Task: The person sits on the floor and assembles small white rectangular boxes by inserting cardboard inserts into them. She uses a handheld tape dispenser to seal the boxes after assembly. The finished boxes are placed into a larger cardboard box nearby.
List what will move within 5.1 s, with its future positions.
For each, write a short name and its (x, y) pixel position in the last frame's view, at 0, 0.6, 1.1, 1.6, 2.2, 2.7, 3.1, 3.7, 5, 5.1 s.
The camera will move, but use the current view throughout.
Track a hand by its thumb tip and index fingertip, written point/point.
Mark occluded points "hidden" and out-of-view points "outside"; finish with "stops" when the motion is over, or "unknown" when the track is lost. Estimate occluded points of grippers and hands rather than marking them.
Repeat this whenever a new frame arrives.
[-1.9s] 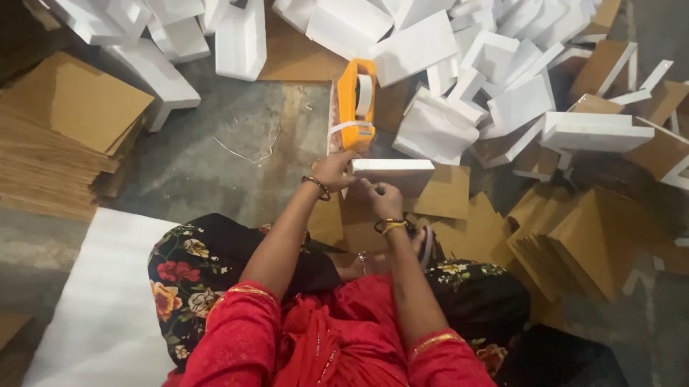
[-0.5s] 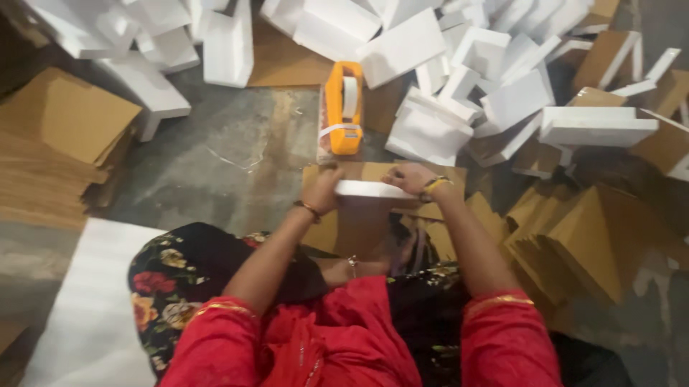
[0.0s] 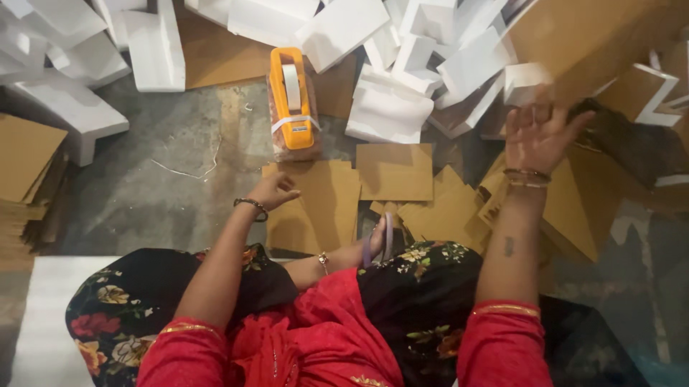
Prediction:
white L-shaped foam piece: (388, 108) (384, 112) (396, 101) (309, 219) (305, 220) (309, 202) (307, 204) (304, 194) (302, 174) (300, 172)
folded brown cardboard insert: (394, 172) (394, 172) (394, 172) (394, 172) (394, 172) (381, 184) (381, 152) (294, 225) (300, 201) (297, 198)
brown cardboard backing sheet: (314, 204) (314, 204) (308, 212) (297, 184) (295, 178) (298, 172) (304, 173) (310, 173) (290, 155) (292, 154)
left hand: (300, 197)/(292, 181) (295, 211)/(283, 173) (289, 200)/(272, 174) (280, 184)/(263, 162) (295, 219)/(299, 187) (289, 197)/(295, 181) (291, 201)/(292, 182) (299, 199)/(298, 180) (273, 195)/(281, 165) (268, 182)/(272, 154)
right hand: (448, 132)/(454, 121) (409, 127)/(413, 112) (421, 107)/(439, 89) (339, 200)/(336, 184) (330, 202)/(327, 188) (390, 193)/(388, 155) (394, 161)/(410, 125) (310, 212)/(305, 199) (327, 182)/(329, 148) (329, 174)/(332, 146)

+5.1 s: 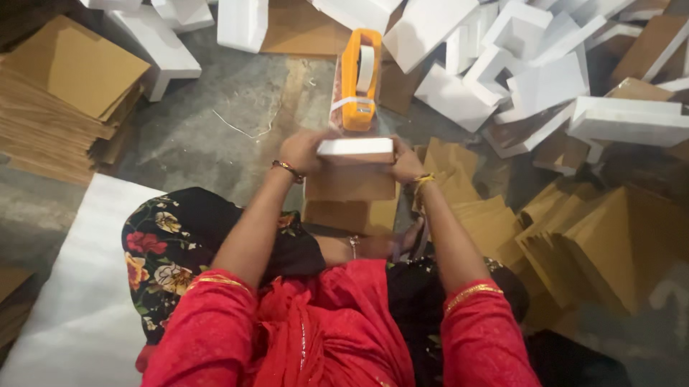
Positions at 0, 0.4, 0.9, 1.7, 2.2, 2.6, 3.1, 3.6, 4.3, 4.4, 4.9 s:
white L-shaped foam piece: (355, 155) (374, 152) (366, 151) (338, 163) (339, 156) (339, 160) (337, 161) (337, 163) (369, 146) (369, 149) (387, 154)
folded brown cardboard insert: (351, 178) (368, 179) (357, 175) (340, 187) (343, 180) (342, 185) (339, 186) (336, 188) (361, 171) (364, 172) (365, 177)
brown cardboard backing sheet: (355, 134) (380, 133) (370, 131) hidden hidden hidden hidden hidden hidden hidden hidden
left hand: (324, 157)/(335, 131) (341, 178)/(346, 146) (330, 166)/(335, 148) (344, 154)/(352, 152) (343, 150)/(354, 143) (344, 151)/(354, 147) (348, 153)/(357, 150) (349, 159)/(356, 155) (337, 145)/(341, 130) (340, 143)/(348, 136) (356, 152)/(358, 141)
right hand: (381, 164)/(389, 138) (390, 169)/(396, 144) (391, 173)/(395, 150) (384, 110)/(387, 105) (391, 136)/(395, 153) (372, 175)/(386, 177) (372, 145)/(383, 146) (387, 147)/(388, 143) (377, 113)/(388, 98) (374, 95)/(382, 94) (374, 153)/(369, 161)

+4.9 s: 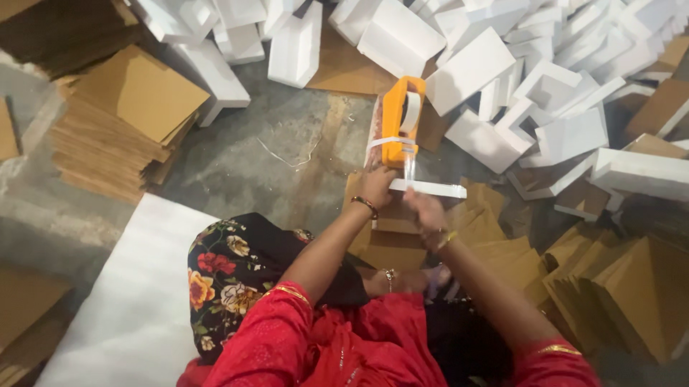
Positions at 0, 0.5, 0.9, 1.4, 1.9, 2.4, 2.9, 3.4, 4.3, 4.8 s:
white L-shaped foam piece: (424, 192) (422, 199) (421, 200) (416, 199) (425, 206) (436, 203) (453, 176) (377, 188) stops
folded brown cardboard insert: (407, 214) (405, 223) (408, 221) (411, 220) (419, 225) (429, 226) (446, 197) (379, 211) stops
left hand: (394, 190)/(396, 179) (388, 201)/(391, 186) (400, 209)/(391, 190) (377, 197)/(386, 186) (393, 193)/(400, 186) (413, 184)/(412, 182) (431, 184)/(420, 160) (401, 183)/(411, 177) (391, 185)/(392, 181) (393, 183)/(394, 179)
right hand: (410, 191)/(404, 199) (395, 212)/(394, 215) (392, 220)/(393, 222) (409, 173)/(418, 173) (412, 194)/(417, 185) (434, 207)/(434, 184) (467, 172)/(488, 160) (429, 143)/(425, 146) (404, 204)/(413, 207) (406, 161)/(410, 160)

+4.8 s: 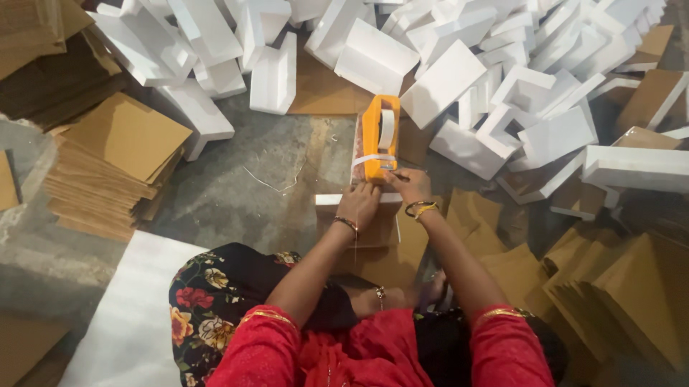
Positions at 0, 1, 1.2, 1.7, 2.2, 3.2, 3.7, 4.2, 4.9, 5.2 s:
white L-shaped foam piece: (357, 203) (378, 209) (408, 214) (409, 216) (407, 218) (405, 208) (408, 223) (443, 236) outside (650, 119)
folded brown cardboard insert: (364, 227) (369, 228) (394, 233) (394, 231) (399, 239) (399, 232) (401, 242) (421, 246) outside outside
brown cardboard backing sheet: hidden hidden hidden hidden hidden hidden hidden (431, 218) (529, 168) (575, 146)
left hand: (374, 197)/(375, 193) (341, 190)/(343, 190) (364, 198)/(377, 191) (371, 203)/(374, 197) (376, 215)/(377, 202) (367, 218)/(369, 204) (376, 209)/(379, 205) (391, 211)/(396, 206) (366, 234)/(365, 216) (363, 232)/(368, 209)
right hand: (386, 175)/(391, 174) (386, 163)/(390, 153) (387, 161)/(391, 153) (386, 145)/(393, 148) (380, 216)/(380, 227) (390, 186)/(396, 188) (395, 200)/(398, 199) (429, 200)/(430, 200) (611, 160)/(604, 143) (481, 173)/(487, 160)

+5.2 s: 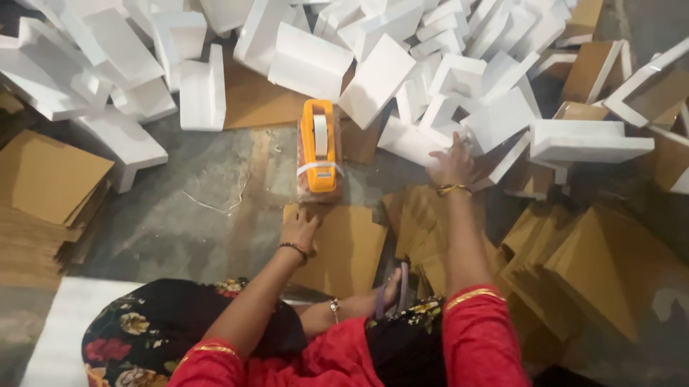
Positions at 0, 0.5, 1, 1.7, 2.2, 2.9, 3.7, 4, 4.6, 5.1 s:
white L-shaped foam piece: (444, 116) (437, 131) (354, 259) (371, 222) (318, 259) (327, 242) stops
brown cardboard backing sheet: (488, 145) (565, 94) stops
brown cardboard backing sheet: (336, 249) (336, 249) (310, 252) (320, 248) (315, 227) (318, 280) stops
folded brown cardboard insert: hidden hidden hidden hidden hidden (411, 218) (405, 221) (404, 225) (403, 217) (399, 172)
left hand: (315, 244)/(318, 220) (321, 239)/(322, 213) (312, 237)/(312, 221) (307, 230)/(302, 212) (311, 217)/(302, 211) (305, 236)/(314, 215) (307, 236)/(313, 218) stops
right hand: (430, 169)/(433, 154) (439, 135)/(473, 101) (355, 247)/(345, 220) (390, 217)/(390, 201) (339, 247)/(332, 228) (417, 214)/(427, 209) (375, 244)/(399, 203) (409, 190)/(421, 187) (381, 220)/(394, 202) (432, 158)/(443, 143)

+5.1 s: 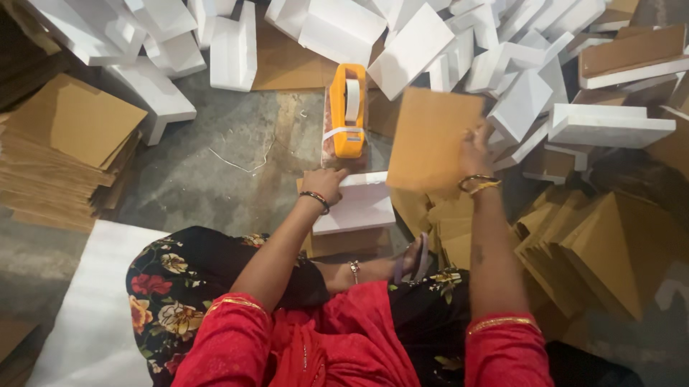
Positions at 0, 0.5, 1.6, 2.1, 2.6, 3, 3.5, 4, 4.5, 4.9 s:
white L-shaped foam piece: (355, 202) (337, 218) (358, 193) (358, 199) (361, 185) (366, 165) (351, 181) (332, 184) stops
brown cardboard backing sheet: (347, 236) (346, 239) hidden (350, 182) (359, 167) (368, 150) hidden hidden hidden hidden
folded brown cardboard insert: (433, 142) (377, 196) (353, 223) (346, 225) (358, 209) (363, 196) (346, 206) (335, 209) (333, 221) (337, 213)
left hand: (338, 194)/(344, 177) (343, 183)/(343, 179) (345, 200)/(349, 181) (336, 208)/(347, 188) (331, 197)/(345, 174) (342, 191)/(341, 159) (316, 184)/(312, 162) (344, 183)/(350, 177) (343, 185)/(347, 178) (346, 180)/(351, 172)
right hand: (468, 129)/(480, 115) (398, 205)/(404, 181) (361, 212)/(344, 197) (355, 218)/(353, 201) (382, 200)/(386, 162) (390, 190)/(388, 180) (379, 192)/(383, 182) (374, 165)/(369, 161) (380, 157)/(382, 168) (376, 194)/(384, 194)

